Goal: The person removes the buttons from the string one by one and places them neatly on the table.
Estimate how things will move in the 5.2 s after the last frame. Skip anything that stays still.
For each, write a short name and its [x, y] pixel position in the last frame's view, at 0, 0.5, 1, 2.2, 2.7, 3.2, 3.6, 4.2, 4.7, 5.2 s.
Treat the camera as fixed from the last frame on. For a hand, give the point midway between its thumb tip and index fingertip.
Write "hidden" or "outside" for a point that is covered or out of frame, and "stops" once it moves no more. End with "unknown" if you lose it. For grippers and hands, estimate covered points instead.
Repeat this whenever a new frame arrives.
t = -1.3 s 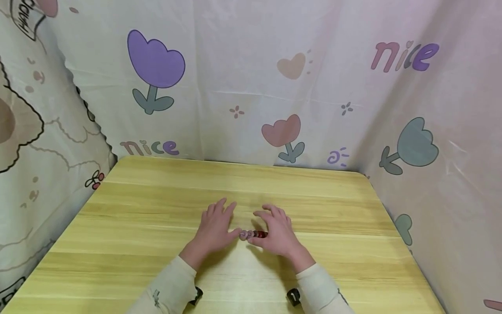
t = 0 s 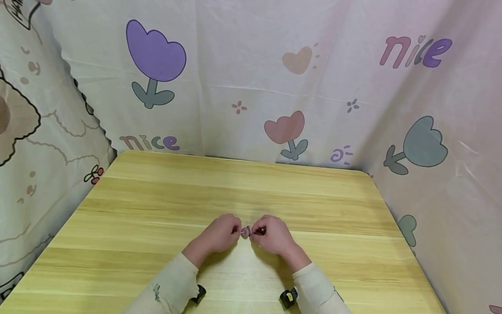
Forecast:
pink button: [244, 233] [243, 228] [244, 223] [247, 223] [246, 222] [240, 221] [235, 222] [226, 220] [220, 221] [215, 221]
left hand: [233, 237] [232, 229] [232, 226] [243, 226] [244, 228] [237, 226] [231, 226] [223, 226] [216, 226] [211, 226]
right hand: [246, 238] [244, 232] [246, 227] [249, 227] stops

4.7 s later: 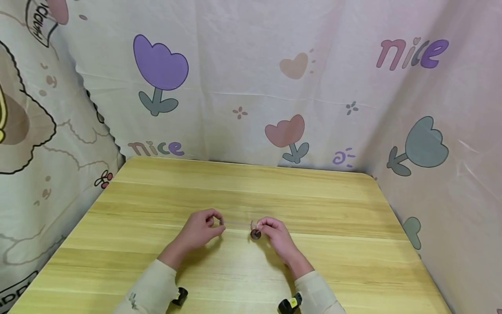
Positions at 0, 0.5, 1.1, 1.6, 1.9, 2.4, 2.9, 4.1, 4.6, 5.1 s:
pink button: [221, 222] [216, 222] [208, 228] [208, 233] [207, 233] [208, 233] hidden hidden [207, 233] [207, 233]
left hand: [218, 228] [212, 227] [203, 234] [204, 238] [203, 237] [204, 236] [215, 226] [243, 233] [244, 234] [236, 228]

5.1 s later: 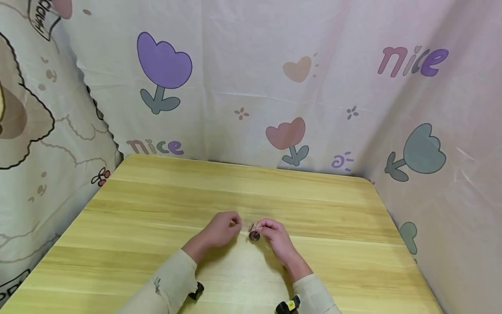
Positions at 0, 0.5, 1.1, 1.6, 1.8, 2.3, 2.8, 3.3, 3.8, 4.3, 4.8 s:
pink button: [251, 228] [249, 226] [249, 226] [248, 227] [249, 227] [242, 226] [233, 224] [226, 222] [216, 219] [204, 222] [194, 227]
left hand: [235, 229] [237, 225] [238, 227] [247, 229] [246, 232] [239, 232] [230, 229] [223, 227] [213, 224] [201, 228] [190, 231]

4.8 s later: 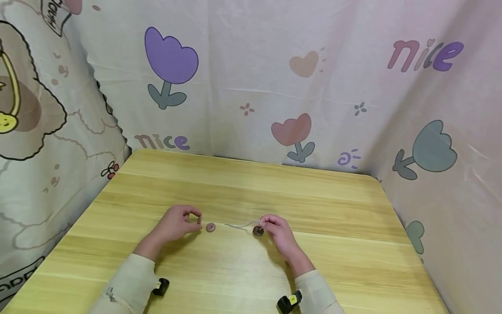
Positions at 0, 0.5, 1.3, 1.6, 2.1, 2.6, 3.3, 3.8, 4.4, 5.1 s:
left hand: [195, 224] [194, 230] [193, 231] [193, 230] [193, 229] [207, 215] [241, 221] [248, 225] [247, 224] [236, 212]

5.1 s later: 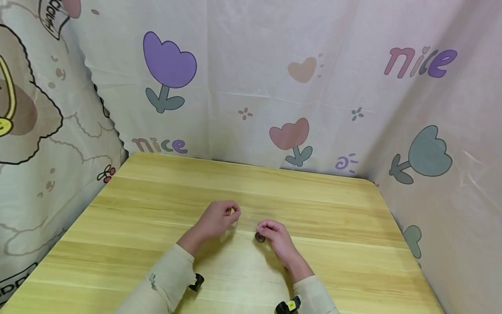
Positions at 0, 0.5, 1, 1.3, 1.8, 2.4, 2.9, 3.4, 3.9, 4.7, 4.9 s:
dark brown button: [260, 236] [259, 236] [259, 234] [260, 231] [260, 232] [255, 229] stops
left hand: [234, 217] [225, 210] [219, 206] [216, 204] [218, 205] [219, 206] [220, 207] [218, 207] [225, 215] [231, 215] [236, 220]

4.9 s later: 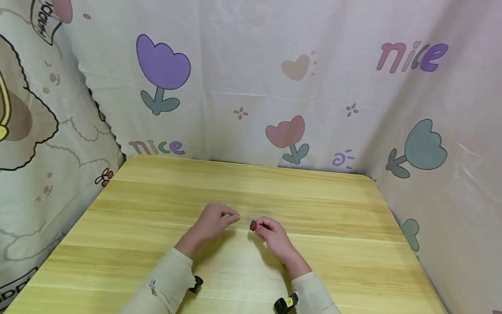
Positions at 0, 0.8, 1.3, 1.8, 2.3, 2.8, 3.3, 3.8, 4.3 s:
left hand: [234, 219] [242, 224] [240, 227] [241, 229] [240, 228] [244, 231] [250, 229] [245, 230] [240, 228]

